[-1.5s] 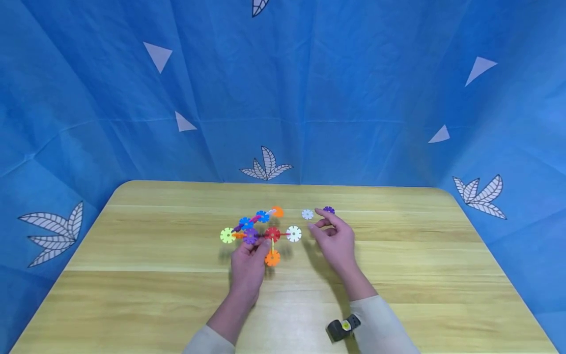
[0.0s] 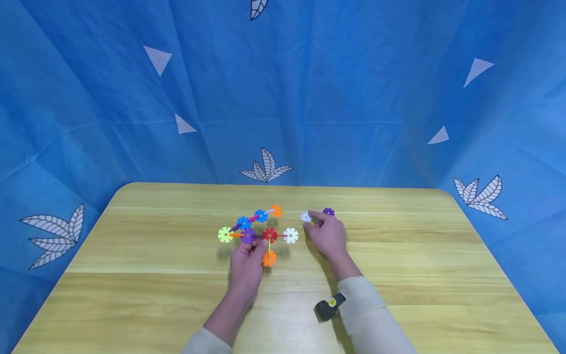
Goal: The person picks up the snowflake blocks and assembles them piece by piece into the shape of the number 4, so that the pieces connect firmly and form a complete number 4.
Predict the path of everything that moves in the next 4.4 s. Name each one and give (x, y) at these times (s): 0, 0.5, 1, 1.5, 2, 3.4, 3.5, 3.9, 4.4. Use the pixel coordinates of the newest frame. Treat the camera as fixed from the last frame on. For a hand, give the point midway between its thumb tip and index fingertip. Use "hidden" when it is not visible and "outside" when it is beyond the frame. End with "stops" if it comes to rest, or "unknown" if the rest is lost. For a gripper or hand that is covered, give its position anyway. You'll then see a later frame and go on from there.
multicolored snowflake block assembly: (254, 235) (254, 236) (255, 236) (256, 236) (259, 237) (265, 240) stops
white snowflake block: (306, 217) (306, 220) (306, 225) (305, 226) (305, 227) (288, 233) (288, 234) (288, 238) (289, 240)
left hand: (270, 241) (269, 242) (270, 243) (270, 243) (273, 244) (277, 250) stops
right hand: (307, 217) (308, 220) (308, 225) (310, 226) (310, 227) (295, 232) (294, 233) (293, 236) (294, 241)

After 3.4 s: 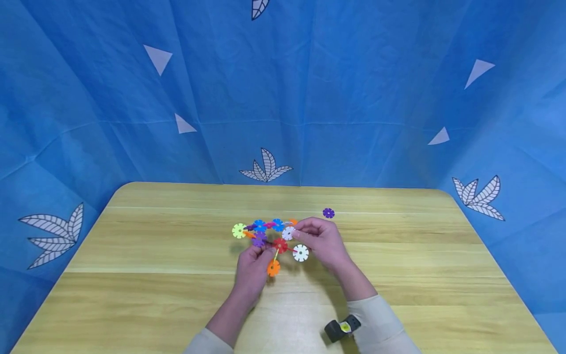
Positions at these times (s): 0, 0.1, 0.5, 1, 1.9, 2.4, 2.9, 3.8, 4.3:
white snowflake block: (288, 233) (288, 234) (289, 238) (289, 241) (291, 246) (291, 246) (293, 245) (294, 244) (296, 241)
right hand: (295, 232) (294, 233) (293, 236) (294, 241) (295, 245) (294, 246) (297, 246) (298, 244) (309, 233)

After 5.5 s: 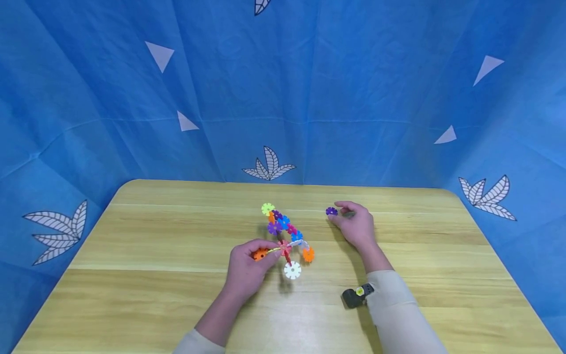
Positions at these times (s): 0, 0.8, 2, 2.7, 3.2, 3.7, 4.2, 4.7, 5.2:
purple snowflake block: (332, 211) (332, 211) (331, 215) (329, 218) (325, 222) (321, 230) (312, 235) (305, 238) (305, 240)
right hand: (334, 209) (333, 211) (337, 216) (334, 221) (330, 224) (325, 231) (316, 235) (310, 237) (309, 240)

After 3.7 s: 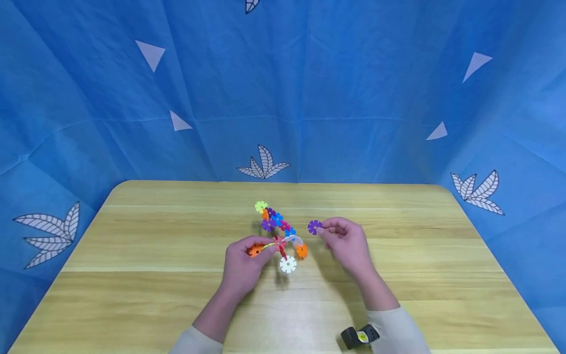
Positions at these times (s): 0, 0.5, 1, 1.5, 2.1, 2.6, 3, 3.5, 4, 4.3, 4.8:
white snowflake block: (292, 238) (291, 238) (289, 238) (289, 241) (290, 243) (291, 243) (290, 244) (289, 239) (285, 229) stops
purple snowflake block: (315, 227) (306, 232) (300, 235) (300, 237) (300, 239) (301, 239) (300, 240) (298, 235) (293, 223) stops
right hand: (320, 229) (311, 232) (305, 234) (304, 238) (305, 240) (305, 240) (304, 241) (303, 234) (303, 241) (294, 247) (292, 247)

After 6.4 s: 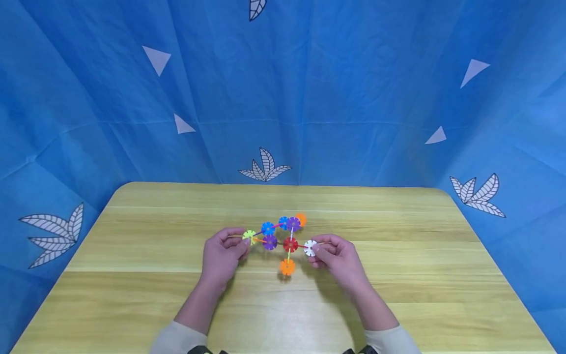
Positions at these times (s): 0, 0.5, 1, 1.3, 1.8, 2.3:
left hand: (251, 236) (254, 243) (253, 245) stops

